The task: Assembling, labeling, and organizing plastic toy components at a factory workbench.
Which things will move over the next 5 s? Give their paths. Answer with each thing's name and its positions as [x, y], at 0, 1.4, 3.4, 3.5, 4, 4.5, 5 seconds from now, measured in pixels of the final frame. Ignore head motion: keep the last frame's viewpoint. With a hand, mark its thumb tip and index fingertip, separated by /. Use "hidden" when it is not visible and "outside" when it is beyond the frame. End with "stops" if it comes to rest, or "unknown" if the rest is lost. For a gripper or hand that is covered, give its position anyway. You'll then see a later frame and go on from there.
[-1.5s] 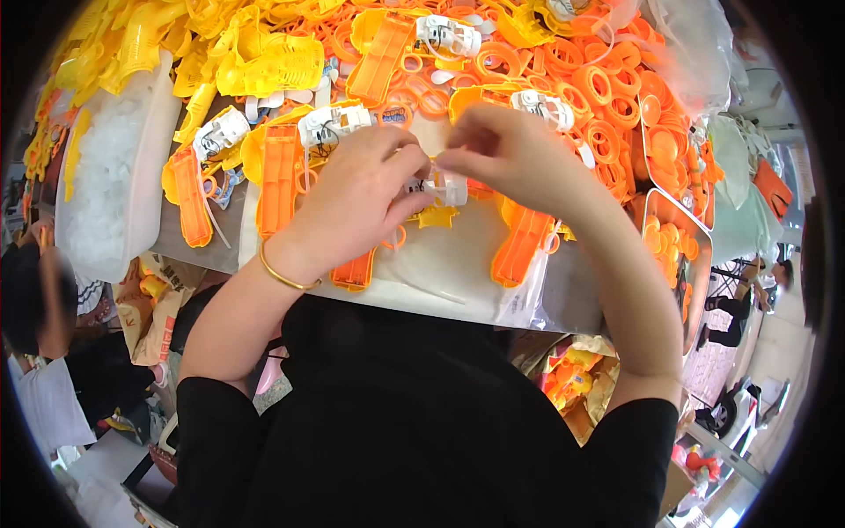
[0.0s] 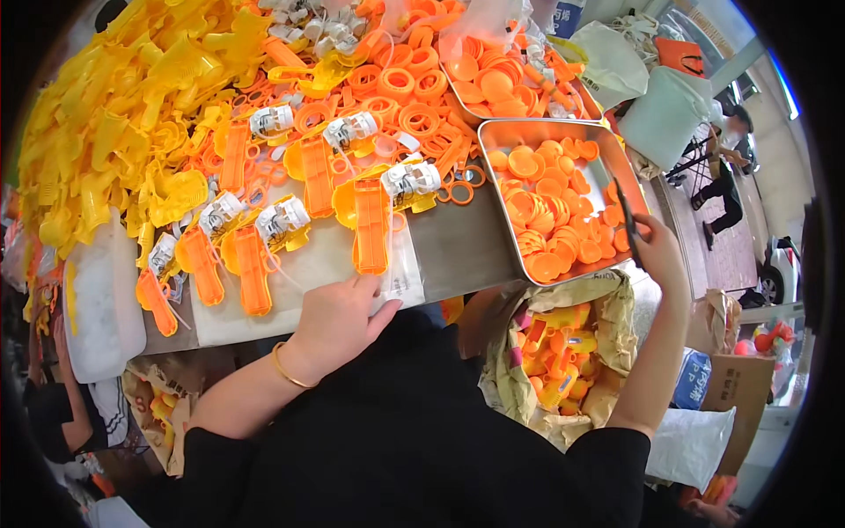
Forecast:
black scissors: [629, 222] [396, 336] [403, 297] [399, 298] [392, 302] [376, 313] [356, 349]
left hand: [394, 308]/[375, 298] [322, 256]/[321, 247] [339, 249]/[330, 248] [341, 251]/[333, 250] [332, 258]/[325, 256] [311, 319]/[312, 312] [297, 330]/[290, 334]
right hand: [627, 232]/[631, 215] [407, 370]/[406, 326] [410, 339]/[411, 305] [406, 338]/[408, 301] [400, 344]/[400, 305] [395, 371]/[385, 324] [377, 393]/[368, 347]

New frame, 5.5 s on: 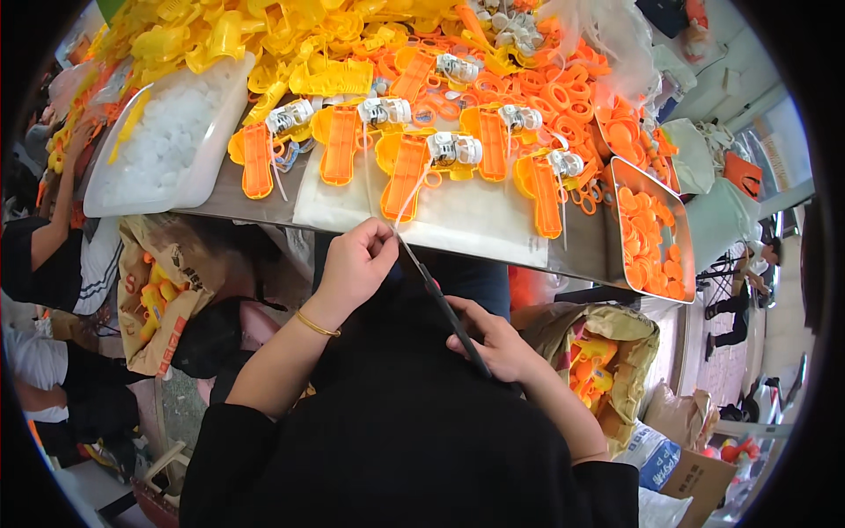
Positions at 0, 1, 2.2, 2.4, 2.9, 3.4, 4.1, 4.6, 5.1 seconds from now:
black scissors: [440, 298] [477, 295] [480, 192] [473, 195] [446, 223] [439, 224] [443, 179] [458, 185] [430, 180]
orange and yellow bubble gun body: [417, 161] [429, 161] [471, 117] stops
left hand: [393, 242]/[389, 245] [421, 226]/[417, 194] [418, 80]/[389, 84] [416, 67]/[402, 77] [404, 67]/[407, 59] [436, 81]/[442, 76] [404, 107]/[408, 102] [414, 120]/[404, 122] [398, 125]/[393, 121]
right hand: [445, 344]/[445, 299] [489, 338]/[483, 298] [474, 209]/[483, 185] [470, 214]/[478, 187] [458, 259]/[451, 231] [456, 260]/[443, 237] [457, 205]/[443, 204] [463, 206]/[454, 205] [426, 190]/[426, 191]

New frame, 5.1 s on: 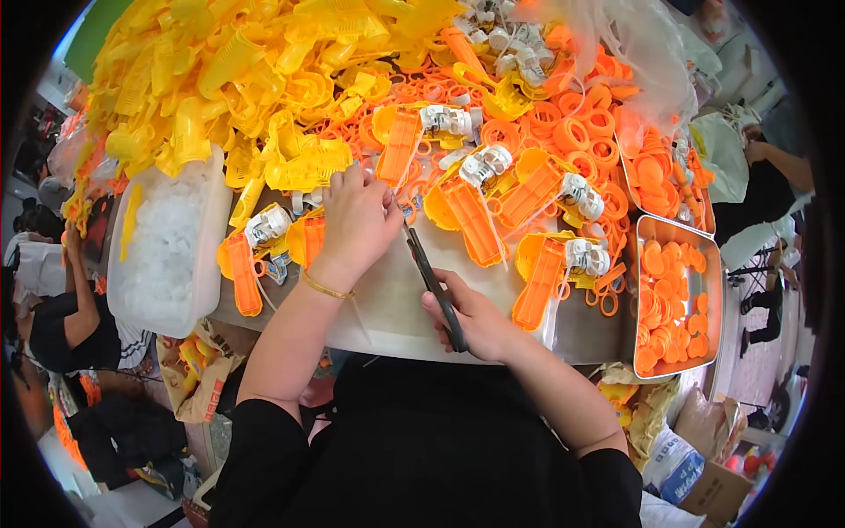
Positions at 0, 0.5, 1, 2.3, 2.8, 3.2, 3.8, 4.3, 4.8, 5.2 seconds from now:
black scissors: [428, 273] [426, 260] [461, 344] [404, 359] [406, 363] [414, 347] [387, 365] [700, 306] [696, 313] [696, 313]
orange and yellow bubble gun body: [310, 238] [310, 238] [310, 238] [331, 241] [354, 233] [354, 233] [354, 233] [354, 233] [354, 233] [361, 221]
left hand: [389, 207]/[384, 202] [388, 200]/[383, 196] [365, 381]/[357, 370] [345, 316]/[341, 316] [333, 327]/[326, 326] [341, 305]/[331, 295] [269, 324]/[265, 322] outside outside [382, 272]/[373, 224]
right hand: [420, 297]/[428, 277] [419, 286]/[424, 268] [479, 388]/[459, 353] [405, 399]/[406, 361] [409, 409]/[409, 364] [414, 398]/[413, 345] [429, 393]/[400, 346] [695, 328]/[704, 316] [556, 322]/[560, 286] [478, 291]/[472, 260]

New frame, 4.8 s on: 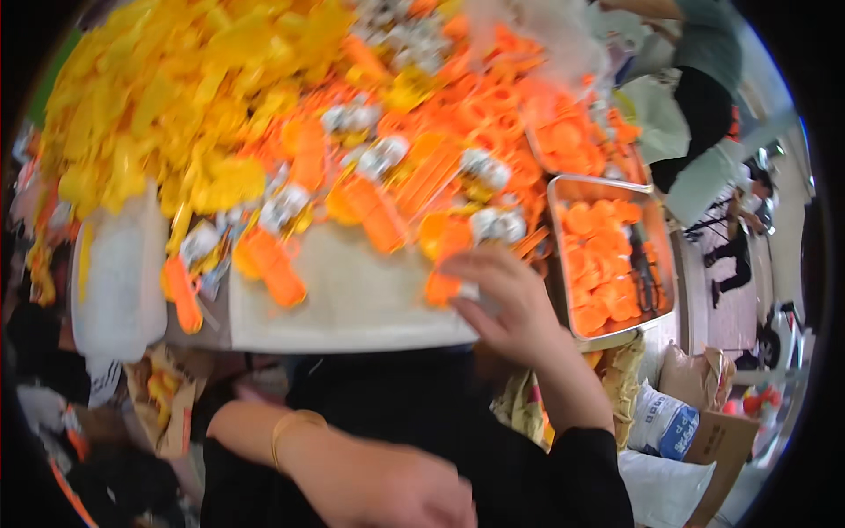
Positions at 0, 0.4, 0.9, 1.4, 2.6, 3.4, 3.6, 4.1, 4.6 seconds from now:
orange and yellow bubble gun body: [269, 246] [272, 231] [275, 260] [285, 253] stops
small translucent plastic cap: hidden hidden hidden hidden [276, 271] [280, 290] [281, 290] [298, 285] [292, 279]
left hand: outside [298, 277]/[280, 232] [285, 283]/[274, 239] [167, 301]/[163, 283] [270, 287]/[280, 249] [280, 308]/[275, 271] [282, 310]/[276, 271] [295, 300]/[285, 267] [294, 284]/[294, 270]
right hand: [464, 295]/[458, 258] [382, 278]/[367, 248] [322, 332]/[319, 314] [352, 326]/[335, 320] [303, 272]/[293, 260] [304, 282]/[296, 271] [302, 288]/[294, 274] [298, 295]/[295, 266] [298, 302]/[280, 264]

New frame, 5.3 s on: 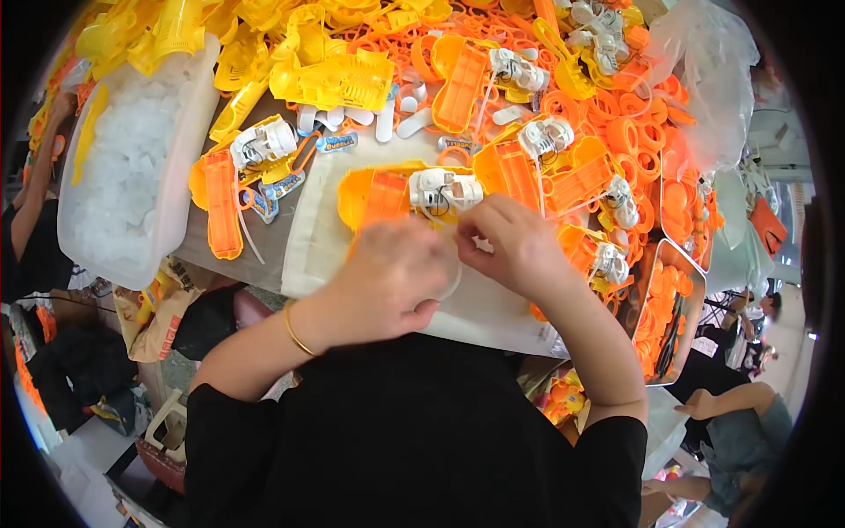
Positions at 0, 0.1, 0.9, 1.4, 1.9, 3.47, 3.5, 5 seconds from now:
orange and yellow bubble gun body: [401, 197] [410, 195] [415, 209] [418, 210] [422, 210] [410, 212] [411, 213] [384, 234]
left hand: [436, 303]/[443, 276] [440, 266]/[446, 217] [427, 242]/[443, 189] unknown
right hand: [466, 234]/[473, 228] [466, 239]/[470, 234] [465, 254]/[464, 248] [469, 251]/[471, 248] [467, 252]/[470, 243] [505, 219]/[523, 204] [505, 212]/[523, 199] [463, 241]/[460, 156]

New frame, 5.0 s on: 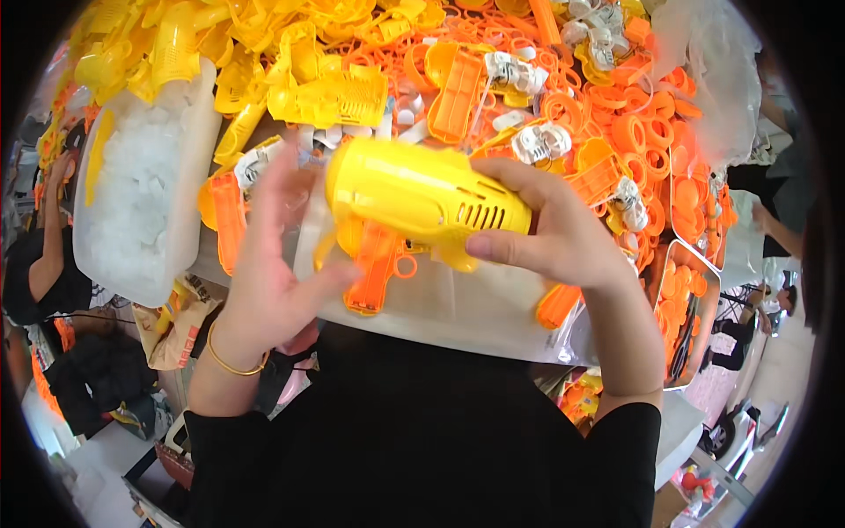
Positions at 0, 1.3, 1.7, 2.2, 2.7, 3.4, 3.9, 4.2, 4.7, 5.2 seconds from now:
orange and yellow bubble gun body: [380, 251] [391, 275] [376, 250] [390, 294] [451, 316] [379, 284] [324, 304] [392, 319] [410, 314] [394, 350]
yellow bubble gun shell half: [420, 195] [393, 260] [361, 244] [377, 299] [451, 312] [371, 280] [314, 301] [390, 309] [408, 303] [390, 340]
orange nozzle ring: hidden hidden hidden hidden hidden [603, 100] [459, 265] [448, 271] [445, 269] [401, 249]
left hand: [368, 241]/[344, 154] [387, 289]/[363, 205] [362, 308]/[345, 208] [400, 340]/[377, 259] [422, 363]/[414, 270] [369, 280]/[371, 183] [292, 297]/[311, 208] [406, 339]/[397, 240] [433, 334]/[415, 214] [366, 297]/[393, 205]
right hand: [459, 255]/[457, 168] [424, 298]/[432, 268] [412, 335]/[418, 270] [478, 333]/[474, 272] [510, 295]/[488, 248] [593, 100]/[595, 88] [478, 302]/[454, 253] [462, 301]/[450, 220] [448, 315]/[440, 226] [381, 334]/[426, 250]

